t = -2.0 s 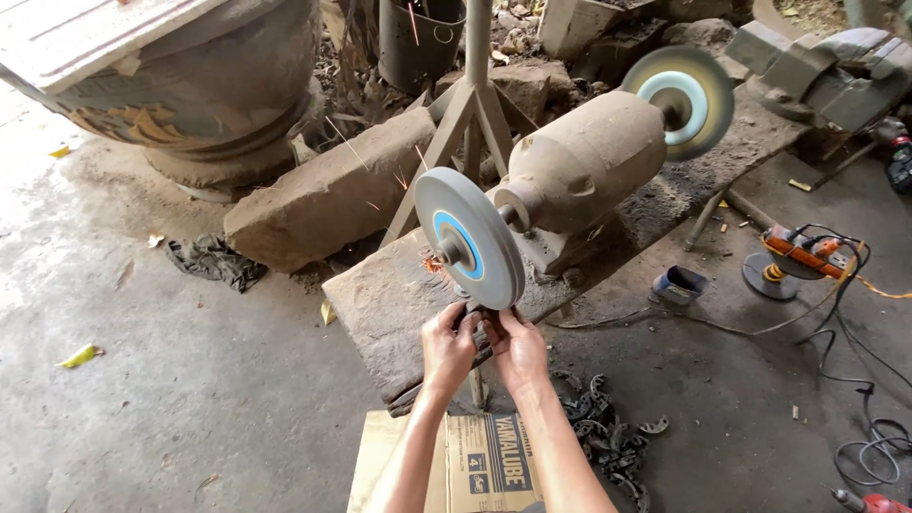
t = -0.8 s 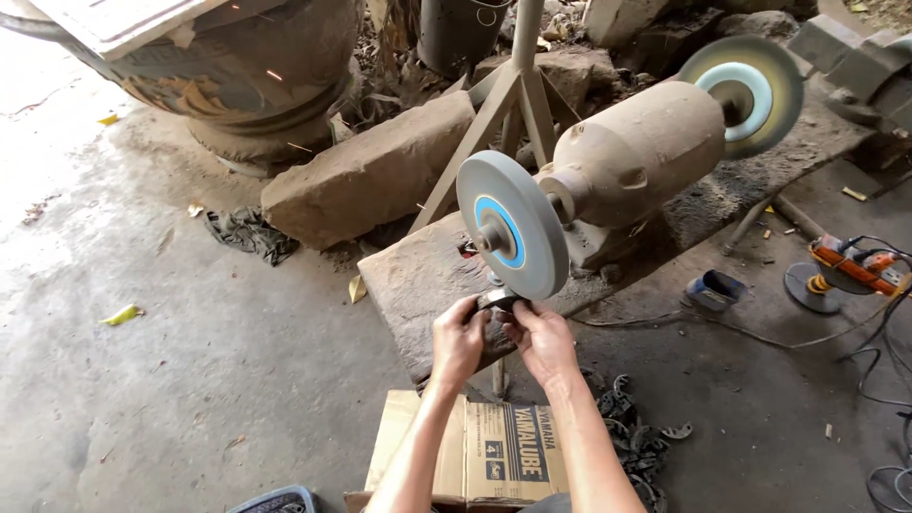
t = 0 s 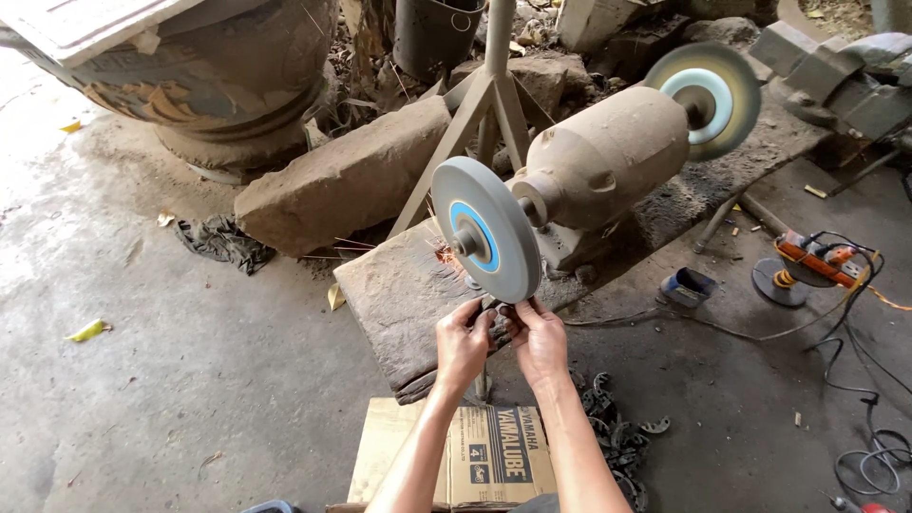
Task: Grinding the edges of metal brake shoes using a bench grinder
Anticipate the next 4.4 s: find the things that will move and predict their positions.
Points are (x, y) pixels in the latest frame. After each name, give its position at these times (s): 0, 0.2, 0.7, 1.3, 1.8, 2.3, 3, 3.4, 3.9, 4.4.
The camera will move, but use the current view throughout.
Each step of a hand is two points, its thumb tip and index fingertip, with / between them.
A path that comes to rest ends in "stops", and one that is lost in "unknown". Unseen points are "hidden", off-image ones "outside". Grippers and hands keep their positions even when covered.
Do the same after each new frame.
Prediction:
left hand: (493, 315)/(494, 307) (487, 314)/(487, 306) (476, 316)/(474, 301) (496, 309)/(498, 305) (494, 309)/(494, 298) (488, 322)/(492, 315) (482, 318)/(481, 306) (474, 318)/(472, 303) (500, 322)/(501, 313) (482, 315)/(480, 306)
right hand: (519, 298)/(519, 293) (517, 298)/(516, 295) (504, 301)/(502, 298) (526, 295)/(525, 291) (523, 295)/(523, 294) (513, 299)/(513, 297) (511, 300)/(510, 297) (499, 297)/(499, 294) (522, 292)/(522, 294) (510, 297)/(510, 299)

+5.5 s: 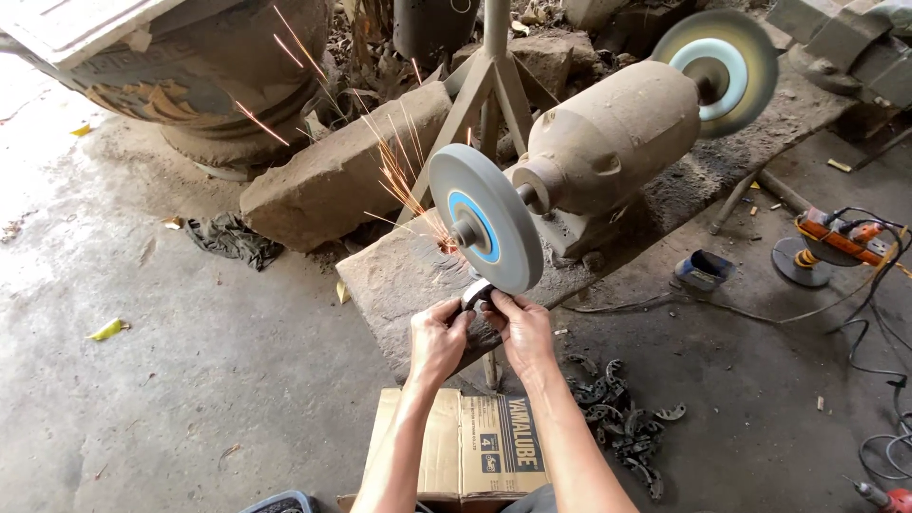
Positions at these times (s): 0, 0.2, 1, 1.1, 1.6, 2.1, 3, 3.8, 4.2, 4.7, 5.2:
left hand: (471, 317)/(471, 305) (469, 318)/(469, 305) (465, 316)/(463, 302) (466, 316)/(464, 302) (466, 312)/(463, 298) (463, 323)/(463, 307) (466, 318)/(467, 305) (463, 323)/(464, 307) (460, 316)/(458, 301) (457, 314)/(454, 299) (447, 315)/(446, 302)
right hand: (495, 291)/(495, 292) (492, 289)/(493, 291) (490, 292)/(489, 292) (488, 291)/(488, 291) (491, 295)/(492, 294) (489, 298)/(490, 294) (490, 291)/(489, 292) (485, 294)/(483, 294) (483, 293)/(482, 291) (482, 294)/(481, 290) (474, 293)/(473, 291)

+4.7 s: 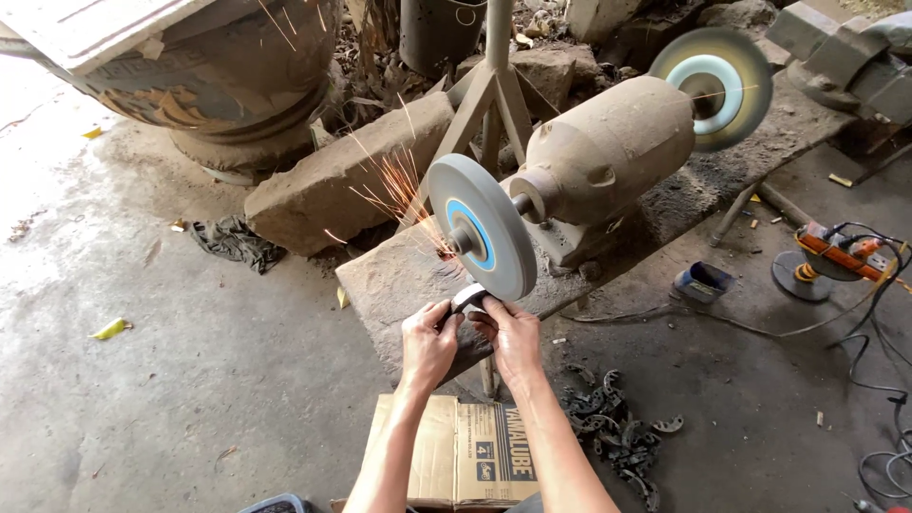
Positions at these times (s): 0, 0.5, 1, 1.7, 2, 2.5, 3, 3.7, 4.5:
curved metal brake shoe with shiny rim: (467, 296) (463, 295) (471, 299) (478, 294) (477, 295) (492, 305) (497, 302) (486, 302) (506, 302)
left hand: (460, 317)/(457, 303) (450, 318)/(449, 305) (464, 324)/(462, 310) (472, 313)/(468, 299) (463, 316)/(460, 301) (484, 325)/(486, 317) (493, 320)/(497, 317) (481, 321)/(481, 312) (506, 308)/(507, 310)
right hand: (486, 298)/(484, 294) (477, 297)/(476, 295) (491, 300)/(490, 298) (499, 296)/(498, 295) (491, 299)/(490, 297) (512, 300)/(514, 298) (517, 290)/(518, 293) (509, 299)/(510, 295) (533, 289)/(536, 287)

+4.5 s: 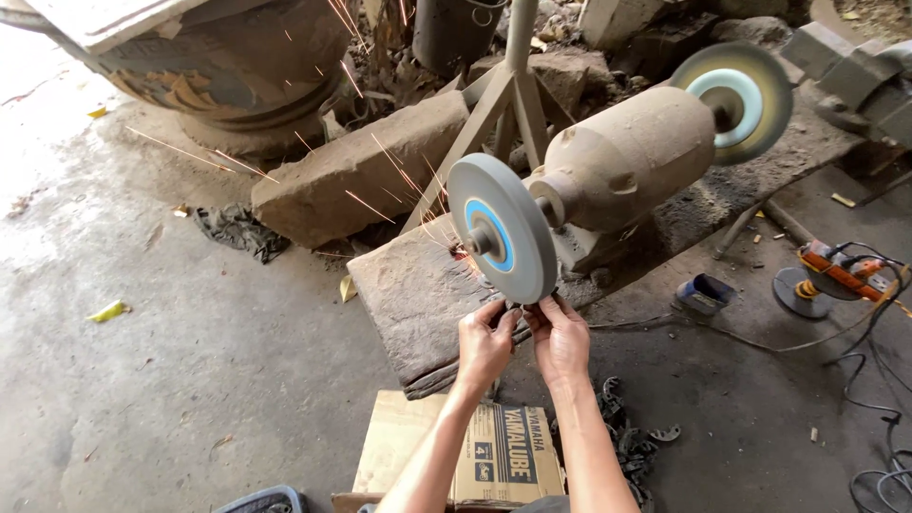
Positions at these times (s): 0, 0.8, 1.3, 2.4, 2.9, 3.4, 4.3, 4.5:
curved metal brake shoe with shiny rim: (516, 305) (499, 302) (498, 304) (497, 296) (476, 301) (483, 301) (488, 301) (489, 297)
left hand: (516, 310)/(518, 312) (500, 314)/(498, 306) (498, 323)/(501, 317) (491, 316)/(492, 310) (460, 322)/(462, 309) (472, 325)/(475, 314) stops
right hand: (543, 293)/(545, 290) (527, 295)/(527, 295) (519, 296)/(520, 293) (518, 300)/(515, 298) (491, 305)/(488, 300) (501, 302)/(499, 301) (507, 301)/(505, 299) (505, 296)/(503, 294)

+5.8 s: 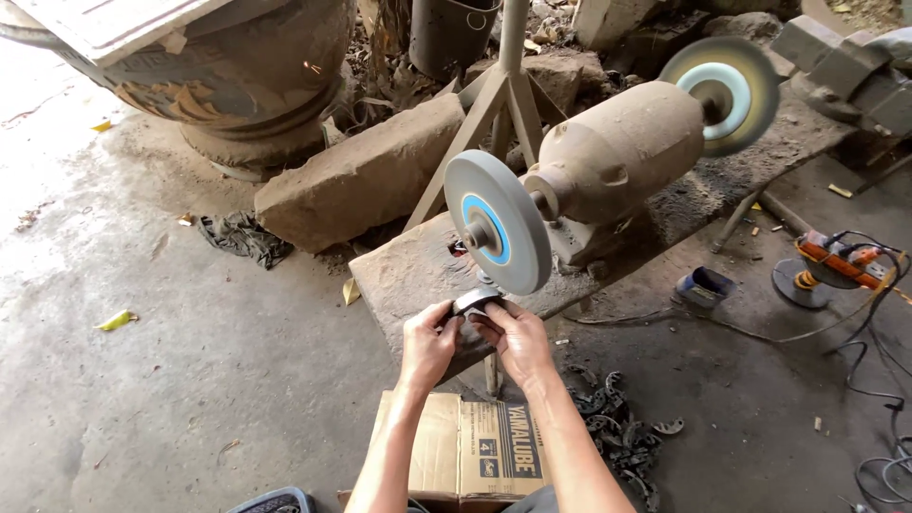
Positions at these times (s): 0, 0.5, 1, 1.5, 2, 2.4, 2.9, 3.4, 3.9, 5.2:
curved metal brake shoe with shiny rim: (476, 299) (504, 301) (497, 300) (476, 305) (493, 300) (492, 298) (478, 303) (422, 394) (396, 486) outside
left hand: (459, 321)/(458, 302) (492, 307)/(494, 306) (488, 313)/(492, 312) (469, 331)/(471, 323) (484, 310)/(482, 296) (484, 306)/(482, 293) (461, 324)/(460, 307) (423, 443)/(423, 405) outside/(406, 498) outside
right hand: (490, 304)/(489, 299) (524, 307)/(522, 307) (518, 299)/(517, 299) (488, 304)/(488, 300) (517, 302)/(517, 301) (516, 299)/(516, 297) (493, 303)/(494, 300) (433, 375)/(424, 377) (402, 470)/(392, 471) unknown

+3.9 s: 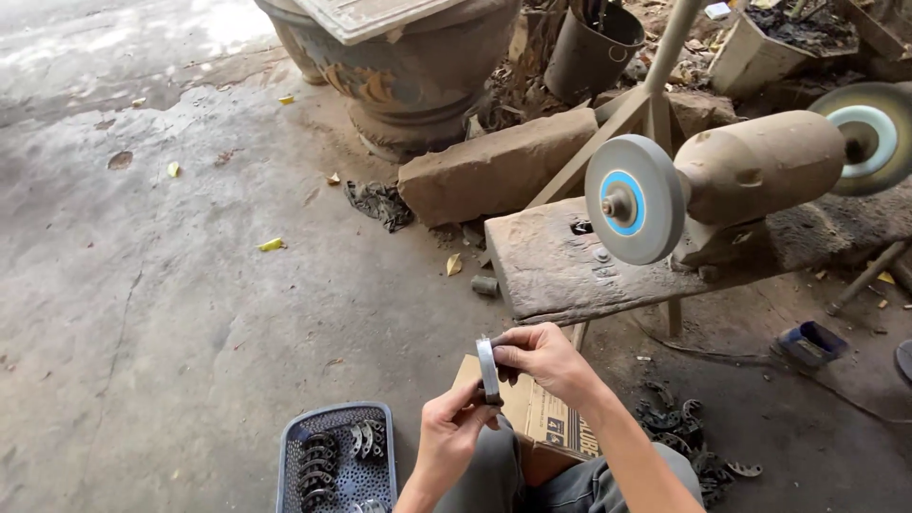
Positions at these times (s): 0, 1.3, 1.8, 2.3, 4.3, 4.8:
curved metal brake shoe with shiny rim: (487, 368) (358, 432) (361, 432) (359, 435) hidden hidden
dark curved metal brake shoe: outside outside outside outside outside (669, 510)
left hand: (490, 413)/(494, 377) (376, 451)/(371, 443) (375, 447)/(376, 443) (379, 452)/(375, 451) unknown

